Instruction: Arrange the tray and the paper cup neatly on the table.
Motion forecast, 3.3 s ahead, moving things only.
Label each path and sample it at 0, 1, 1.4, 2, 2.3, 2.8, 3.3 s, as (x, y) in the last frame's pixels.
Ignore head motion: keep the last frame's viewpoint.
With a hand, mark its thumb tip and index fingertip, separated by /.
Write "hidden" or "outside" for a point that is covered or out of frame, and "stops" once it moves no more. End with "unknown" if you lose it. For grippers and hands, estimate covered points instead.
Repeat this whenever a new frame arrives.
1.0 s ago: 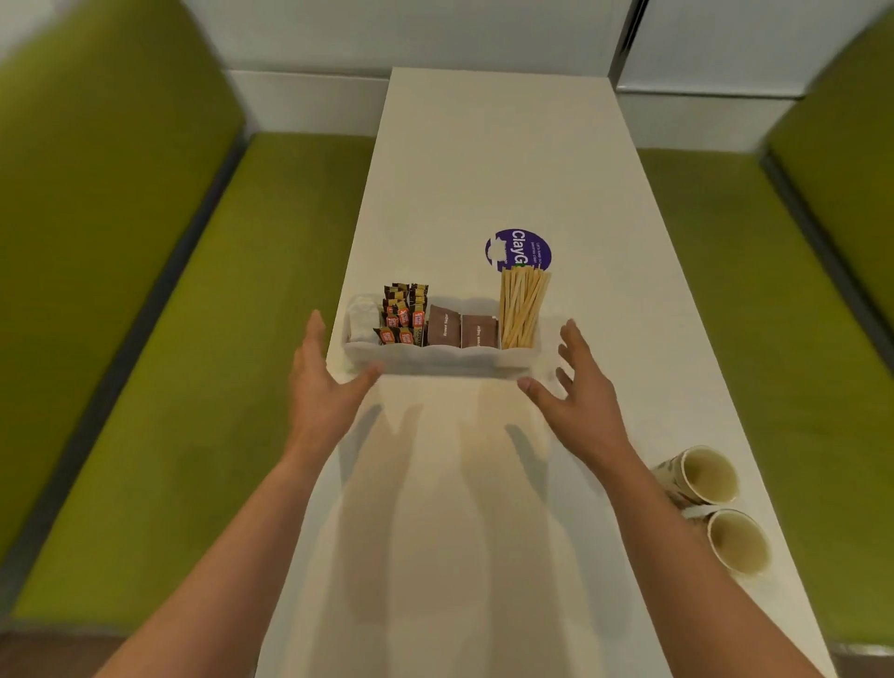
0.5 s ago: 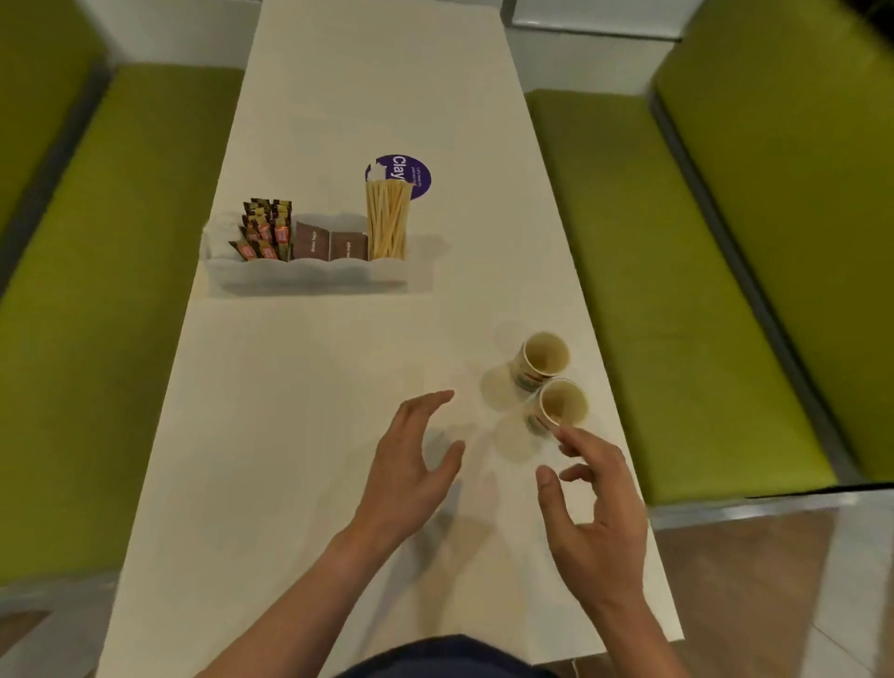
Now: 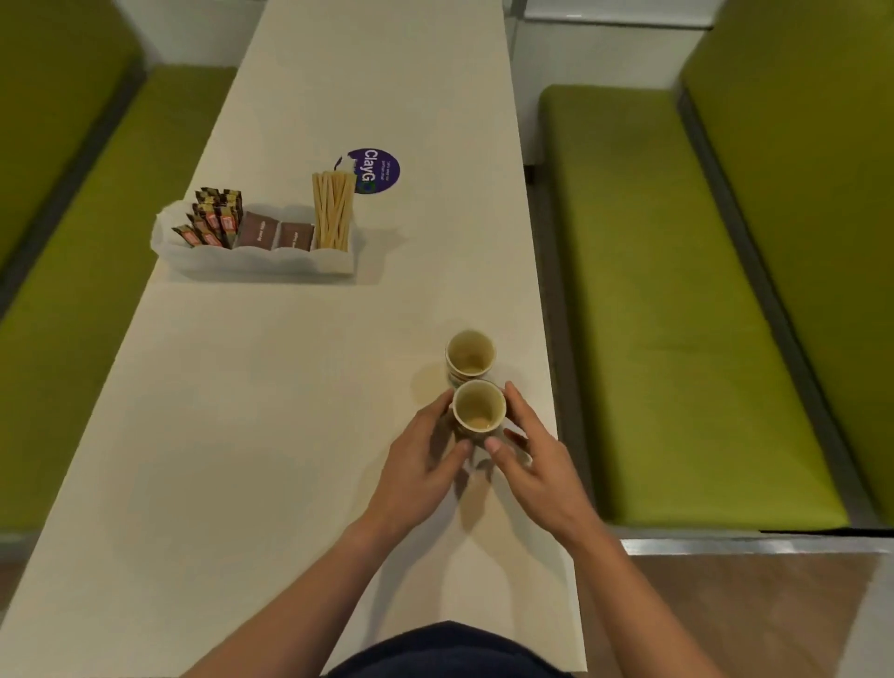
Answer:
patterned paper cup: (478, 411) (375, 217) (378, 231) (377, 234) (377, 234) (377, 234) hidden
patterned paper cup: (469, 356) (469, 356) (469, 356) (469, 356) (469, 356) (462, 328) (430, 225)
left hand: (469, 441)/(458, 392) (369, 236)/(361, 200) (368, 241)/(356, 218) (382, 288)/(377, 252) (455, 383)/(447, 324) (456, 342)/(452, 303) (424, 234)/(414, 194)
right hand: (485, 442)/(503, 383) (372, 240)/(387, 198) (377, 247)/(387, 213) (440, 259)/(454, 219) (505, 355)/(529, 316) (473, 354)/(477, 303) (434, 242)/(445, 203)

